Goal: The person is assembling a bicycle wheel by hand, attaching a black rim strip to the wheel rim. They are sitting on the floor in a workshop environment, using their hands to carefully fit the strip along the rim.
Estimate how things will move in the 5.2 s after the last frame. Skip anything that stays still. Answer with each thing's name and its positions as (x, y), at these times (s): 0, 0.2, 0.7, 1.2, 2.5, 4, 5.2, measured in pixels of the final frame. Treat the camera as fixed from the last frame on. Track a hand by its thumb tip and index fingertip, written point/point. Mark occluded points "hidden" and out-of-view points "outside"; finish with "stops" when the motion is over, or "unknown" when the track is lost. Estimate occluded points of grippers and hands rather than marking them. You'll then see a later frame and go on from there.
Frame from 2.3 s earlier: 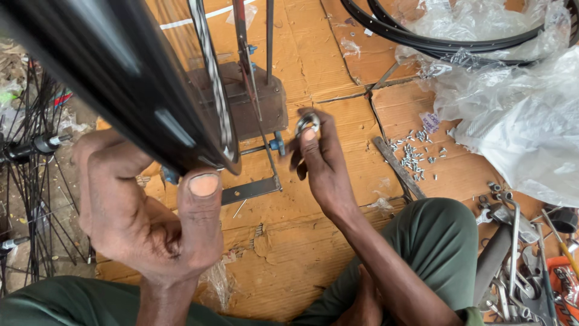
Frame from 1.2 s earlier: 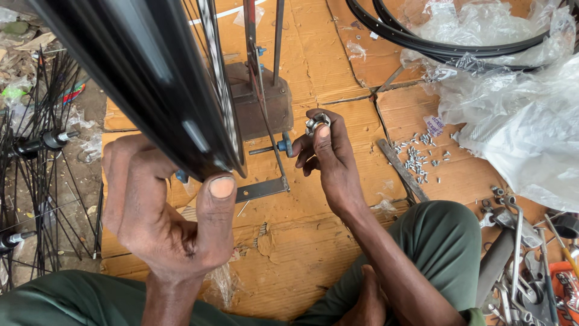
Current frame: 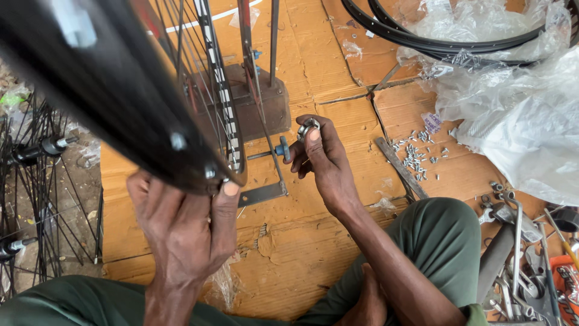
black spoked bicycle wheel: (140, 86) (143, 86) (146, 79) (141, 76) (181, 6) (239, 27) hidden
round silver spoke wrench: (308, 129) (308, 129) (308, 131) (308, 127) (259, 96) hidden hidden
left hand: (235, 180)/(229, 178) (228, 191)/(227, 181) (229, 178)/(205, 167) (228, 173)/(215, 169) (221, 168)/(205, 153) outside unknown
right hand: (315, 129)/(299, 124) (313, 130)/(297, 126) (314, 130)/(298, 124) (298, 142)/(308, 110) (256, 125)/(262, 61) outside outside

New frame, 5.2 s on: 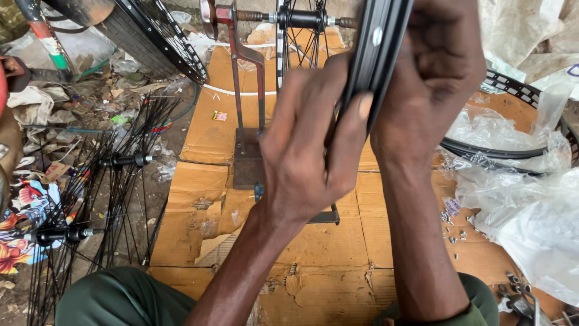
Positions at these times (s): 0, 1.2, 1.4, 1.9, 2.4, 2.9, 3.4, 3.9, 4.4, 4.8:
black spoked bicycle wheel: (357, 63) (366, 80) (353, 89) (350, 90) (356, 99) (342, 69) (349, 65) (351, 60) (357, 98) (356, 96)
round silver spoke wrench: hidden hidden (361, 9) (351, 36) (362, 16) (427, 6) hidden hidden hidden (352, 15)
left hand: (360, 92)/(347, 57) (339, 25)/(357, 8) (330, 18)/outside outside/(363, 20) (335, 28)/(344, 10) (351, 101)/(344, 59) (375, 45)/(359, 5) (377, 33)/(362, 1) outside/(369, 34) (301, 1)/outside
right hand: (391, 18)/(399, 15) (385, 26)/outside (387, 38)/outside (324, 50)/(384, 27) (371, 35)/(392, 32) (413, 19)/outside (373, 17)/(378, 12) (365, 29)/(372, 37) (365, 46)/(369, 32) (334, 30)/(387, 19)

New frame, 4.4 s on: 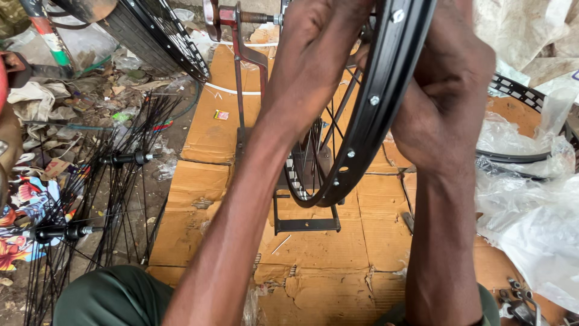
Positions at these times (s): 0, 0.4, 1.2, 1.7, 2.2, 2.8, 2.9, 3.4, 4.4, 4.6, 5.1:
black spoked bicycle wheel: (362, 100) (361, 98) (360, 70) (363, 51) (356, 101) (354, 100) (351, 99) (347, 116) (365, 133) (361, 115) (327, 126)
round silver spoke wrench: hidden (359, 15) hidden hidden (360, 19) (355, 37) (357, 37) (349, 48) hidden hidden (363, 161)
left hand: outside/(375, 35) (307, 0)/outside (384, 59)/(364, 18) (387, 46)/(372, 2) (325, 6)/(371, 5) (321, 26)/(368, 26) (335, 22)/(377, 15) (321, 37)/(337, 56) (379, 79)/(380, 36) (318, 145)/(328, 123) (309, 190)/(298, 177)
right hand: (371, 47)/(376, 32) (340, 30)/(395, 20) (373, 36)/(379, 26) (353, 29)/(375, 11) (367, 17)/(386, 9) (333, 56)/(383, 29) (354, 80)/(382, 30) (356, 68)/(384, 50) (387, 107)/(374, 107) (357, 145)/(351, 150) (358, 168)/(355, 167)

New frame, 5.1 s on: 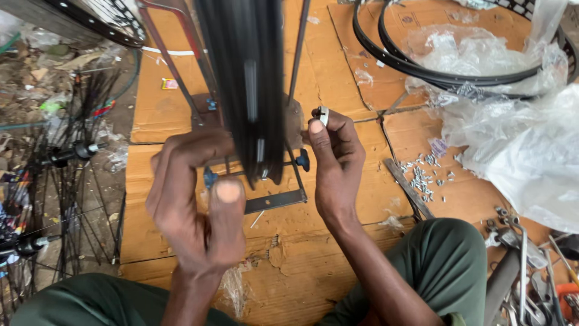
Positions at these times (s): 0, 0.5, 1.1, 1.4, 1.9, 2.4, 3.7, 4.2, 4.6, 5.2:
black spoked bicycle wheel: (246, 81) (212, 91) (220, 94) (216, 93) (210, 93) (225, 94) (213, 92) (217, 90) (209, 90) (214, 89)
left hand: (231, 175)/(227, 155) (259, 190)/(229, 166) (244, 178)/(219, 151) (243, 173)/(221, 149) (233, 161)/(218, 141) (223, 130)/(210, 120) (254, 163)/(253, 156) (225, 168)/(207, 139) (256, 180)/(231, 173) (259, 169)/(241, 161)
right hand: (316, 125)/(313, 124) (325, 127)/(314, 134) (329, 125)/(318, 134) (325, 128)/(313, 137) stops

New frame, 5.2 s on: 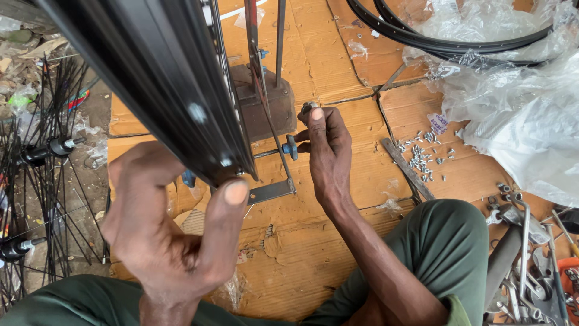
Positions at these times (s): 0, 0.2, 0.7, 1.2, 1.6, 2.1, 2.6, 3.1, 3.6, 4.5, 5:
black spoked bicycle wheel: (167, 77) (170, 75) (195, 79) (163, 71) (153, 70) (149, 66) (149, 68) (152, 66) (167, 50) hidden outside
round silver spoke wrench: (309, 110) (310, 109) (309, 109) (308, 110) (308, 109) (308, 111) (310, 109) (302, 112) (284, 125) (214, 33) outside
left hand: (232, 169)/(210, 161) (221, 158)/(205, 149) (195, 107)/(169, 93) (234, 177)/(203, 166) (225, 175)/(212, 171) (194, 181)/(181, 165) (238, 180)/(235, 165) (242, 179)/(242, 174) (244, 184)/(238, 173) unknown
right hand: (317, 111)/(303, 122) (317, 111)/(303, 123) (315, 112)/(303, 124) (316, 110)/(304, 123) (315, 111)/(304, 124) (315, 111)/(303, 125) (312, 111)/(304, 122) (286, 130)/(319, 98) (275, 147)/(314, 97) outside outside

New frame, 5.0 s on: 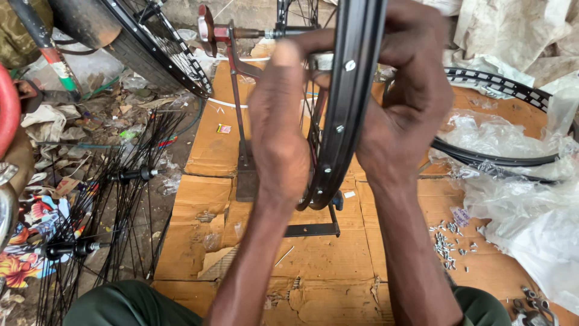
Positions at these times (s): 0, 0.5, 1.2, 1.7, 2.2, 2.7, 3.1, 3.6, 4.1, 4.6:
black spoked bicycle wheel: (335, 100) (336, 102) (334, 99) (336, 79) (329, 74) (335, 74) (337, 73) (336, 105) (334, 110) (339, 99)
round silver spoke wrench: (321, 62) (328, 83) (325, 62) (328, 62) (332, 61) (331, 62) (330, 62) (329, 63) (324, 94) hidden
left hand: (307, 68)/(332, 40) (296, 54)/(351, 80) (304, 133)/(301, 123) (336, 137)/(320, 85) (343, 132)/(282, 77) (347, 107)/(323, 48) (350, 90)/(324, 31) (278, 58)/(332, 44) (340, 50)/(329, 86) (348, 164)/(328, 124)
right hand: (323, 73)/(357, 66) (315, 91)/(347, 62) (332, 91)/(348, 86) (341, 89)/(338, 74) (334, 61)/(341, 49) (347, 68)/(345, 78) (386, 77)/(362, 50) (339, 69)/(368, 44) (320, 112)/(348, 113) (362, 99)/(393, 68)

